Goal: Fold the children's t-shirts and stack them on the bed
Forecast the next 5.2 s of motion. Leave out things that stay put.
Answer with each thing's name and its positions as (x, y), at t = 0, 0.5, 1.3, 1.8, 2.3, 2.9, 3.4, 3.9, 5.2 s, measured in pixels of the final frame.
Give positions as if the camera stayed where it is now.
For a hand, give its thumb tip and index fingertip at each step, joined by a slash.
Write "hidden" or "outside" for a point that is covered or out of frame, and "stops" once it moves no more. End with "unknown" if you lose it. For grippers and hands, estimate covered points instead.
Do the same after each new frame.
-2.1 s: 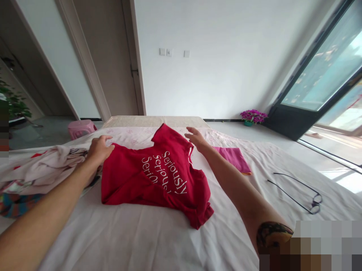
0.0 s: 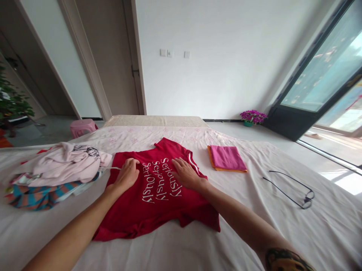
red t-shirt with white lettering: (158, 190) (158, 189) (157, 189) (156, 188) (154, 173) (154, 172) (154, 176) (154, 178) (153, 186)
left hand: (135, 170)/(138, 164) (122, 166)/(125, 162) (122, 172)/(123, 167) (111, 233)/(113, 230) (118, 178)/(116, 175) (113, 184)/(113, 173) (112, 192)/(114, 181) (116, 183)/(118, 181) (94, 224)/(107, 219)
right hand: (173, 173)/(172, 160) (180, 159)/(182, 152) (193, 161)/(192, 157) (216, 223)/(204, 223) (196, 155)/(195, 159) (204, 176)/(201, 163) (213, 174)/(206, 169) (185, 162)/(186, 160) (212, 192)/(205, 194)

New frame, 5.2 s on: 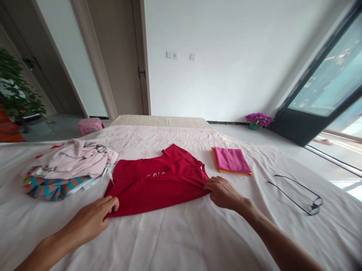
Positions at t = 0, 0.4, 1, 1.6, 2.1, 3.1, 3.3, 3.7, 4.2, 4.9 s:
left hand: (102, 217)/(114, 213) (119, 184)/(116, 183) (118, 189)/(114, 175) (110, 192)/(109, 178) (133, 190)/(138, 182) (132, 192)/(132, 179) (132, 193)/(135, 182) (120, 205)/(118, 194) (102, 226)/(112, 227) (113, 199)/(110, 198)
right hand: (216, 193)/(208, 195) (200, 177)/(195, 174) (200, 178)/(202, 170) (204, 180)/(204, 173) (193, 178)/(193, 167) (197, 172)/(196, 164) (215, 173)/(214, 174) (222, 195)/(220, 192) (223, 193)/(219, 190) (206, 184)/(208, 184)

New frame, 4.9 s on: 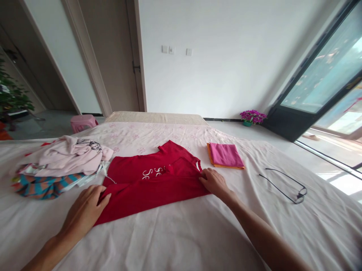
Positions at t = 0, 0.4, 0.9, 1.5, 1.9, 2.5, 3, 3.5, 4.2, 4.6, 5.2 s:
red t-shirt with white lettering: (155, 183) (155, 182) (155, 183) (155, 184) (155, 184) (152, 185) (154, 190) stops
left hand: (109, 194)/(106, 193) (108, 195)/(108, 182) (119, 194)/(120, 181) (134, 189)/(134, 174) (121, 171)/(123, 167) (122, 160)/(124, 159) (111, 196)/(119, 192) (106, 197)/(113, 195) (105, 196)/(114, 193) (121, 190)/(134, 190) (169, 196)/(175, 185)
right hand: (201, 178)/(203, 178) (201, 178)/(201, 171) (203, 176)/(200, 168) (179, 173)/(180, 161) (188, 158)/(188, 158) (179, 151)/(177, 150) (192, 176)/(185, 169) (199, 186)/(189, 182) (198, 196)/(187, 195) (199, 171)/(194, 165) (201, 169)/(199, 166)

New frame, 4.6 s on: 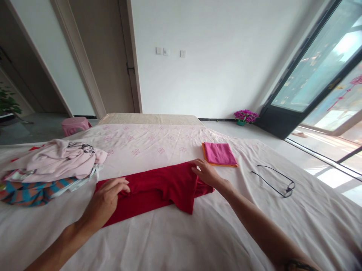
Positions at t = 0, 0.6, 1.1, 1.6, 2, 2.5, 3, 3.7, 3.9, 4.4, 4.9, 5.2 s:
red t-shirt with white lettering: (149, 193) (149, 191) (147, 193) (147, 192) (148, 191) (148, 193) (150, 191) (148, 194) (148, 193) (153, 169) (157, 171) (157, 171)
left hand: (115, 192)/(128, 191) (164, 197)/(170, 185) (164, 190)/(167, 190) (166, 188)/(171, 188) (140, 196)/(150, 190) (100, 201)/(108, 200) (144, 190)/(146, 176) (112, 191)/(104, 189) (111, 191)/(107, 187) (120, 166)/(115, 159) (144, 171)/(144, 162) (136, 174)/(134, 163)
right hand: (194, 170)/(188, 165) (196, 168)/(194, 165) (192, 179)/(188, 169) (199, 181)/(192, 174) (200, 181)/(190, 179) (191, 192)/(181, 192) (175, 180)/(177, 166) (191, 169)/(196, 168) (191, 169)/(194, 166) (195, 152)/(196, 149) (177, 166)/(180, 156) (185, 164)/(188, 155)

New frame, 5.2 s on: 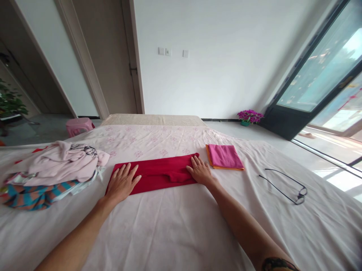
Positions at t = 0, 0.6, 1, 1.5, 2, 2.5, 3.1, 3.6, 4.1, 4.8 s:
red t-shirt with white lettering: (159, 174) (158, 175) (159, 174) (159, 174) (158, 175) (160, 175) (171, 172) (179, 171) (176, 171) (158, 177)
left hand: (138, 178)/(136, 166) (130, 176)/(129, 167) (130, 176)/(128, 167) (129, 175)/(128, 167) (120, 175)/(111, 168) unknown
right hand: (188, 167)/(192, 157) (202, 161)/(199, 158) (208, 171)/(210, 174) (211, 169)/(212, 172) (185, 176)/(183, 165) (179, 179)/(177, 164) (184, 172)/(180, 167) (188, 170)/(184, 163) (180, 179)/(175, 169) (181, 178)/(176, 175)

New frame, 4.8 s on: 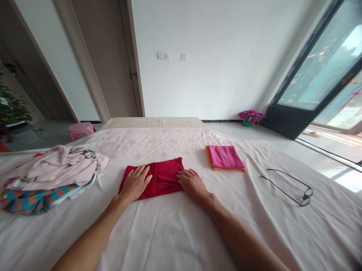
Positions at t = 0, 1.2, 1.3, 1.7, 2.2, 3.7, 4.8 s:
red t-shirt with white lettering: (157, 179) (157, 179) (156, 179) (156, 179) (156, 180) (176, 174) (161, 174)
left hand: (150, 175)/(150, 166) (160, 181)/(160, 170) unknown
right hand: (180, 181)/(175, 178) (191, 174)/(188, 174) (190, 175)/(188, 177) (187, 174)/(183, 173) (158, 185)/(156, 180) (185, 164)/(183, 159) (184, 169)/(181, 162)

